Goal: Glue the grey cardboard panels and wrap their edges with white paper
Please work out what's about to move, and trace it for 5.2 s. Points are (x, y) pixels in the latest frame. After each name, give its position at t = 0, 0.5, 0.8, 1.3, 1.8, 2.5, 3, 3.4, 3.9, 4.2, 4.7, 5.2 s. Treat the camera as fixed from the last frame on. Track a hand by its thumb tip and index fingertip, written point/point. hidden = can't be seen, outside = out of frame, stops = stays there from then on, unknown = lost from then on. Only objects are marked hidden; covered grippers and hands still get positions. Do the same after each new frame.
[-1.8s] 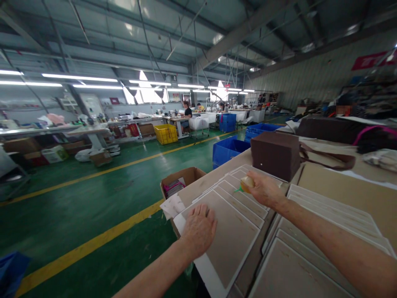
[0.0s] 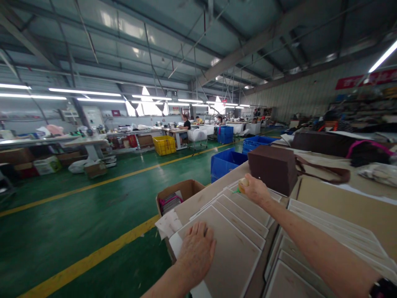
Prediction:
amber glue bottle with green nozzle: (243, 185) (267, 197) (283, 204) (272, 201) (243, 187) (252, 188) (251, 188) (269, 197) (267, 198) (287, 198) (300, 204) (285, 197)
right hand: (241, 183)/(244, 182) (264, 194)/(268, 196) (279, 200)/(285, 204) (268, 198)/(274, 200) (240, 184)/(243, 184) (248, 187)/(252, 188) (249, 187)/(252, 188) (264, 194)/(270, 196) (263, 195)/(268, 196) (284, 194)/(289, 197) (295, 199)/(301, 203) (281, 193)/(286, 195)

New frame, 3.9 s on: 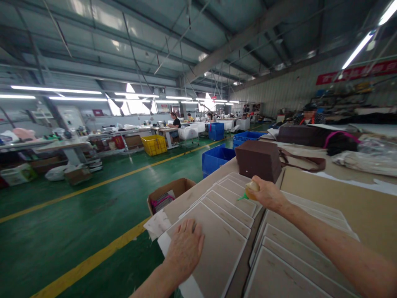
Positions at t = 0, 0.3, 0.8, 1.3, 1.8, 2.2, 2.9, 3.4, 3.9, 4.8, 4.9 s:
amber glue bottle with green nozzle: (252, 190) (270, 188) (281, 193) (268, 187) (245, 177) (236, 172) (261, 184) (243, 178) (264, 186) (277, 183) (277, 183)
right hand: (248, 187)/(253, 189) (267, 185)/(272, 187) (277, 189)/(282, 192) (265, 185)/(270, 186) (243, 174)/(247, 175) (233, 171)/(237, 170) (258, 181)/(262, 182) (240, 176)/(245, 175) (259, 183)/(264, 184) (275, 181)/(278, 182) (274, 181)/(276, 182)

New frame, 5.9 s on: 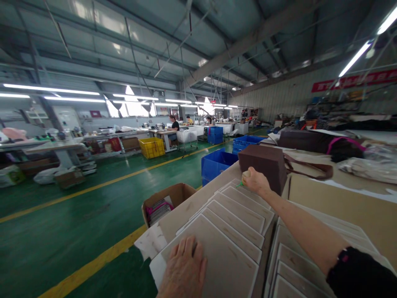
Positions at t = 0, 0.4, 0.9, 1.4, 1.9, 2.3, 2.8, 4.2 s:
amber glue bottle with green nozzle: (246, 178) (241, 176) (264, 185) (257, 182) (268, 187) (280, 185) (286, 189) (268, 183)
right hand: (244, 176)/(248, 175) (239, 175)/(243, 173) (260, 182)/(266, 183) (253, 181)/(258, 180) (264, 184)/(268, 184) (277, 180)/(282, 182) (283, 185)/(288, 185) (265, 179)/(270, 178)

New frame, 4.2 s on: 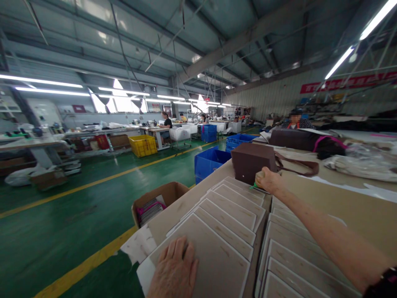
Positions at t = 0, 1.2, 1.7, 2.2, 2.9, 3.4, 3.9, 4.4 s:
amber glue bottle with green nozzle: (260, 180) (246, 174) (235, 170) (253, 176) (244, 173) (242, 173) (270, 183) (256, 178)
right hand: (257, 177)/(262, 175) (242, 172)/(248, 171) (232, 170)/(236, 167) (251, 175)/(255, 173) (241, 172)/(245, 171) (240, 172)/(244, 170) (266, 180)/(271, 179) (253, 177)/(258, 175)

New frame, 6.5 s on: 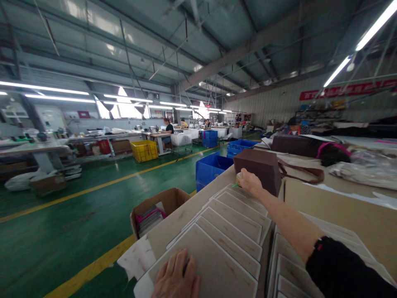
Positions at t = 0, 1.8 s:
amber glue bottle with green nozzle: (240, 179) outside
left hand: (191, 276)/(194, 259) outside
right hand: (238, 179)/(242, 176) outside

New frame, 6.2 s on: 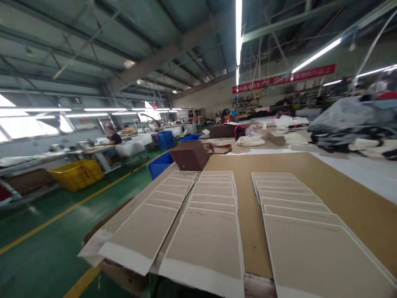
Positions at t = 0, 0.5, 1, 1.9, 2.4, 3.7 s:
bundle of white paper strips: hidden outside (322, 212) (296, 228) (283, 224) (252, 189)

